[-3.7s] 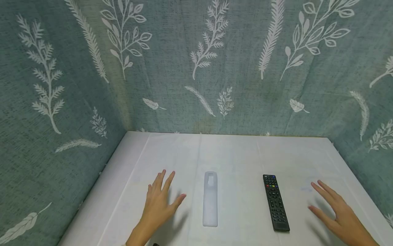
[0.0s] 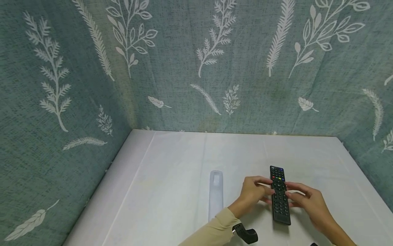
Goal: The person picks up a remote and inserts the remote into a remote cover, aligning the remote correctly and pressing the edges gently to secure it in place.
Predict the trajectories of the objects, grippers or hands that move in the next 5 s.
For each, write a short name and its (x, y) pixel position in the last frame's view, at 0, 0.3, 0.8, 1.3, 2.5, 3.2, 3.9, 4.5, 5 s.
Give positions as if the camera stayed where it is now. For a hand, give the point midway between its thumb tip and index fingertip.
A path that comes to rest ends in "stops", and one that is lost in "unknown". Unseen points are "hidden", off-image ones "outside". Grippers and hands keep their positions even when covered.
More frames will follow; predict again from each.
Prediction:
black remote control: (279, 195) (278, 191) (270, 187) (260, 184) (243, 174) (235, 162) (225, 154) (223, 154) (221, 157)
left hand: (267, 187) (265, 184) (256, 183) (248, 180) (231, 166) (224, 162) (216, 156) (214, 153) (212, 155)
right hand: (279, 185) (278, 184) (269, 183) (259, 181) (240, 171) (231, 164) (224, 152) (223, 149) (221, 150)

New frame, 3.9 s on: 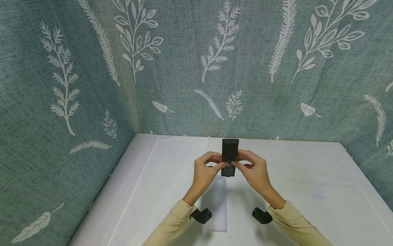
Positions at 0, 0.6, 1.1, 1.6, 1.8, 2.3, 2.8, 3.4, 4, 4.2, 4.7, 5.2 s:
black remote control: (229, 158) (227, 158) (225, 160) (223, 162) (223, 164) (221, 165) (220, 166) (219, 166) (217, 166) (216, 166) (214, 167) (211, 166)
left hand: (220, 159) (218, 157) (216, 159) (215, 161) (214, 162) (213, 163) (211, 165) (210, 165) (209, 165) (208, 164) (206, 165) (203, 165)
right hand: (228, 156) (227, 153) (224, 154) (223, 157) (222, 158) (220, 159) (219, 165) (218, 171) (217, 185) (218, 187) (221, 187) (215, 185)

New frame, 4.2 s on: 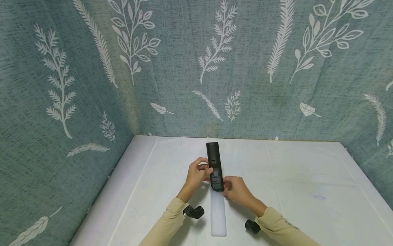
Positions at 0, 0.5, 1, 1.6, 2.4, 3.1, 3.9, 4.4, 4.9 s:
black remote control: (215, 167) (213, 168) (210, 167) (210, 168) (214, 169) (215, 171) (222, 164) (226, 160) (232, 154)
translucent silicone remote cover: (218, 208) (216, 209) (215, 208) (214, 210) (219, 210) (222, 213) (222, 209) (226, 204) (230, 202)
left hand: (206, 166) (205, 167) (202, 166) (202, 167) (205, 168) (204, 176) (211, 170) (213, 168) (218, 165)
right hand: (217, 189) (220, 189) (214, 187) (213, 191) (216, 186) (215, 178) (221, 172) (226, 168) (231, 160)

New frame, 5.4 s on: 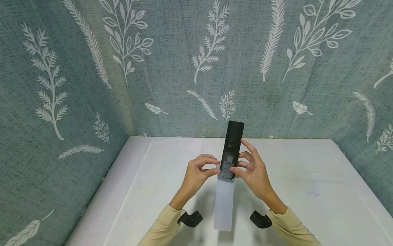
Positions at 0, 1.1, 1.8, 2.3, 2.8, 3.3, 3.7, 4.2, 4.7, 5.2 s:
right hand: (231, 154) (227, 162) stops

